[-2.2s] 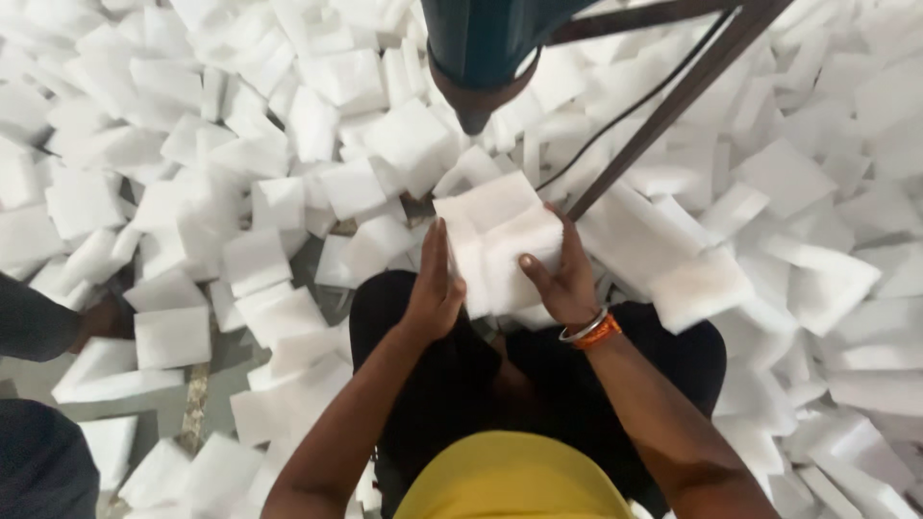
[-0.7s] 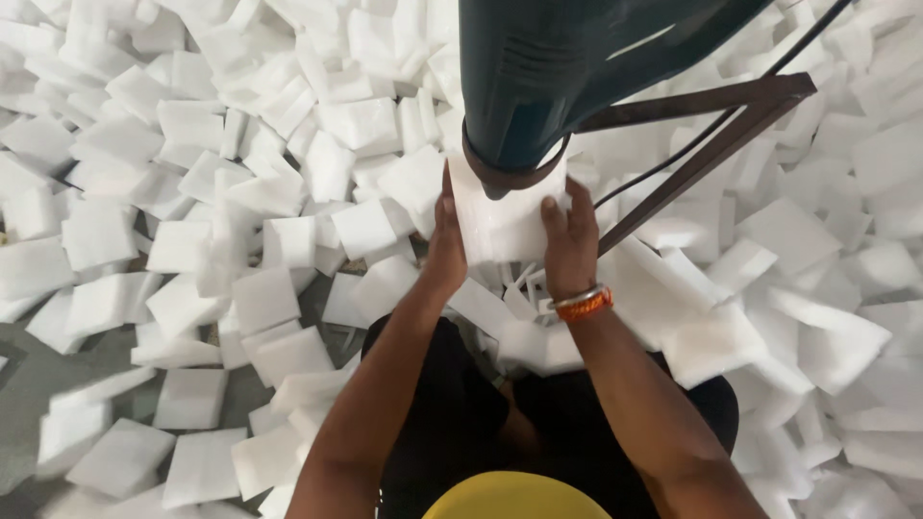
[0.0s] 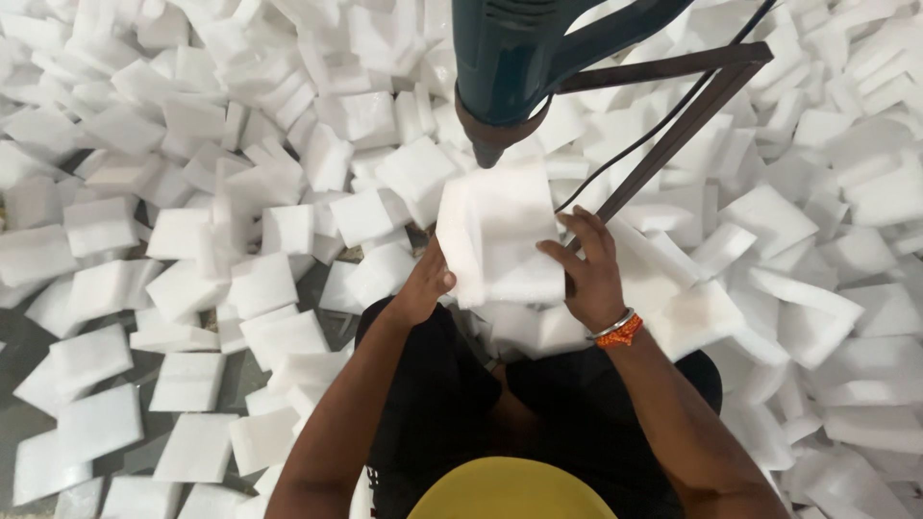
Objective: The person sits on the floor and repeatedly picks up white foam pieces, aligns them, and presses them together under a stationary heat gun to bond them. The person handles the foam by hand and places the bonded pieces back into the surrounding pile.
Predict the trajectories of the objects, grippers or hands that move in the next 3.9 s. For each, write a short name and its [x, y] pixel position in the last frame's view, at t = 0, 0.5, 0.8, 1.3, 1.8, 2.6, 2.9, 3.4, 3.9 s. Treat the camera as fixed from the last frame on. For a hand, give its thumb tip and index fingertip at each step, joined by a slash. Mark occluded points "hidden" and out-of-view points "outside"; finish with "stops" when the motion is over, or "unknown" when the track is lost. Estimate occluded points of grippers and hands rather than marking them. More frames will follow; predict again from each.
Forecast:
white foam corner assembly: [500, 235] [503, 212] [468, 234] hidden hidden hidden hidden hidden hidden
white L-shaped foam piece: hidden hidden hidden hidden hidden [501, 293] [540, 318] [579, 326] [573, 317]
left hand: [452, 273]/[452, 223] [470, 241]/[462, 221] [441, 270]/[430, 246] [138, 404]/[120, 389] [380, 298]/[379, 284] [492, 348]/[495, 325] [489, 368]/[497, 357] [411, 261]/[388, 231] [432, 222]/[392, 216]
right hand: [567, 260]/[539, 245] [552, 202]/[574, 170] [505, 226]/[517, 202] [494, 307]/[491, 293] [540, 329]/[542, 315] [559, 321]/[547, 308] [567, 323]/[558, 303] [609, 336]/[603, 315] [596, 326]/[593, 308]

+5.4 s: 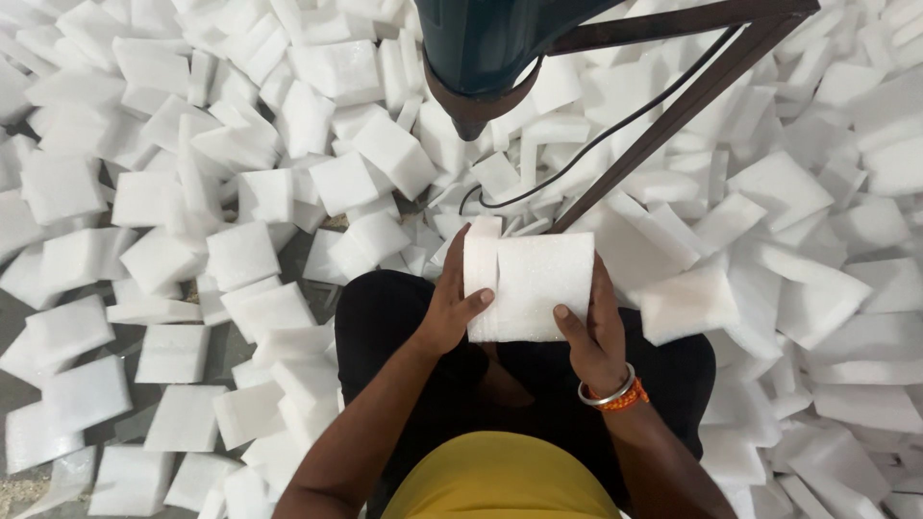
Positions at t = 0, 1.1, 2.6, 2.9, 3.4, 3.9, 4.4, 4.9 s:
white L-shaped foam piece: [545, 287] [503, 179] [521, 261] [521, 239] [505, 180] [502, 168] [514, 242] [515, 238]
white square foam slab: [482, 278] [425, 119] [458, 267] [455, 236] [433, 147] [428, 138] [450, 248] [456, 253]
left hand: [498, 292]/[470, 226] [422, 110]/[434, 89] [476, 289]/[451, 217] [462, 245]/[454, 204] [441, 163]/[438, 122] [426, 147]/[431, 104] [457, 259]/[454, 213] [479, 290]/[437, 220]
right hand: [556, 308]/[587, 251] [544, 121]/[540, 95] [557, 243]/[565, 203] [549, 216]/[555, 187] [543, 124]/[543, 108] [536, 107]/[539, 91] [532, 221]/[547, 190] [551, 220]/[552, 194]

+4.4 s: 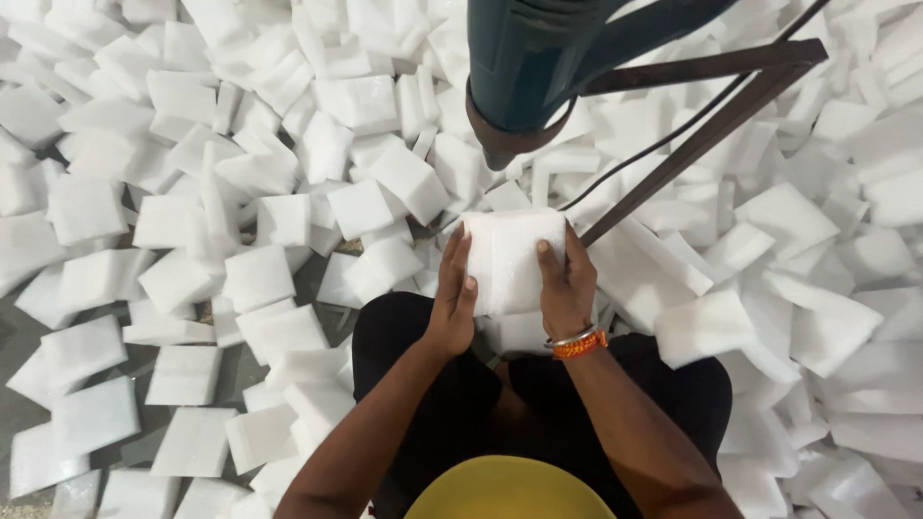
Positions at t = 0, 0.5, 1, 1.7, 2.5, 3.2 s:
white L-shaped foam piece: [525, 261] [525, 257] [519, 230] [511, 213] [283, 314] hidden
white square foam slab: [477, 262] [475, 257] [461, 223] [448, 190] [322, 299] hidden
left hand: [472, 278]/[467, 234] [492, 308]/[452, 242] [458, 253]/[448, 195] [464, 233]/[459, 205] [234, 352]/[247, 317] [261, 290]/[270, 279]
right hand: [541, 241]/[554, 213] [559, 241]/[557, 217] [540, 209]/[541, 197] [544, 189]/[564, 171] [466, 295]/[463, 280] [597, 294]/[601, 282]

